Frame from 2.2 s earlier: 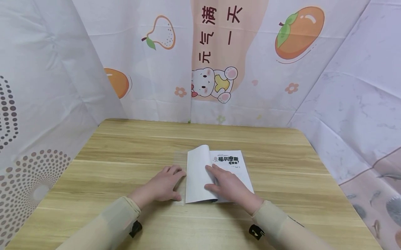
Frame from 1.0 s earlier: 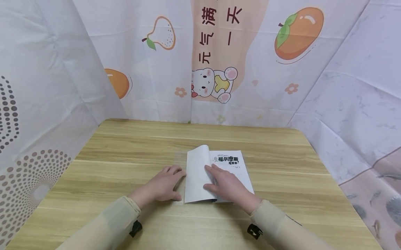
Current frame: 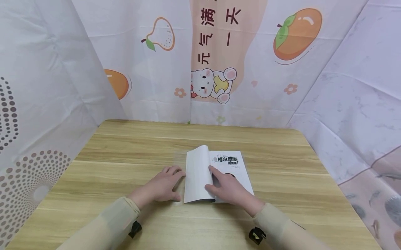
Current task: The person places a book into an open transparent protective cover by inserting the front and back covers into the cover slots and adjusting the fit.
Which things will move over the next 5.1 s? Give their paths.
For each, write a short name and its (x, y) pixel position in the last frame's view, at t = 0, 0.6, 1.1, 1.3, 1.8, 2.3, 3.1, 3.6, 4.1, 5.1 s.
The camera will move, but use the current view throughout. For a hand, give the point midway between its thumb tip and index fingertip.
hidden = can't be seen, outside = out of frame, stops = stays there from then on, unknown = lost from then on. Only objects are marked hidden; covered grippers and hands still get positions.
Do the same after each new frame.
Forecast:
white paperback book: (217, 175) (217, 175) (216, 175) (216, 175) (216, 175) (216, 175) (216, 174) (219, 171) (226, 170) (227, 170)
transparent plastic book cover: (181, 183) (180, 183) (180, 183) (180, 183) (179, 183) (179, 184) (177, 183) (182, 180) (190, 179) (190, 180)
left hand: (186, 188) (186, 187) (185, 187) (185, 187) (185, 188) (184, 187) (181, 189) (187, 184) (195, 183) (195, 184)
right hand: (211, 177) (211, 178) (210, 178) (210, 178) (210, 179) (210, 178) (210, 178) (214, 174) (222, 173) (221, 173)

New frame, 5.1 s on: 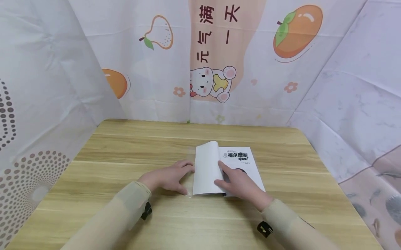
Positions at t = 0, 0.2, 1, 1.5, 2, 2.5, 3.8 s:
right hand: (221, 172) (221, 173) (220, 174) (219, 174) (219, 175) (218, 176) (218, 181)

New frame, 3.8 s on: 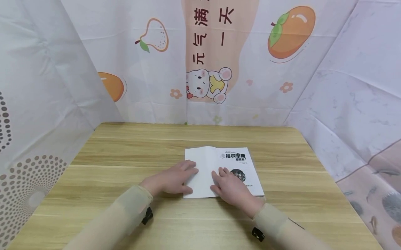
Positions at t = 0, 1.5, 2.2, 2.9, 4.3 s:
white paperback book: (221, 172) (218, 172) (210, 172) stops
left hand: (199, 181) (209, 188) (200, 186) (208, 185) (207, 183)
right hand: (216, 182) (242, 167) (238, 168) (238, 168) (233, 153)

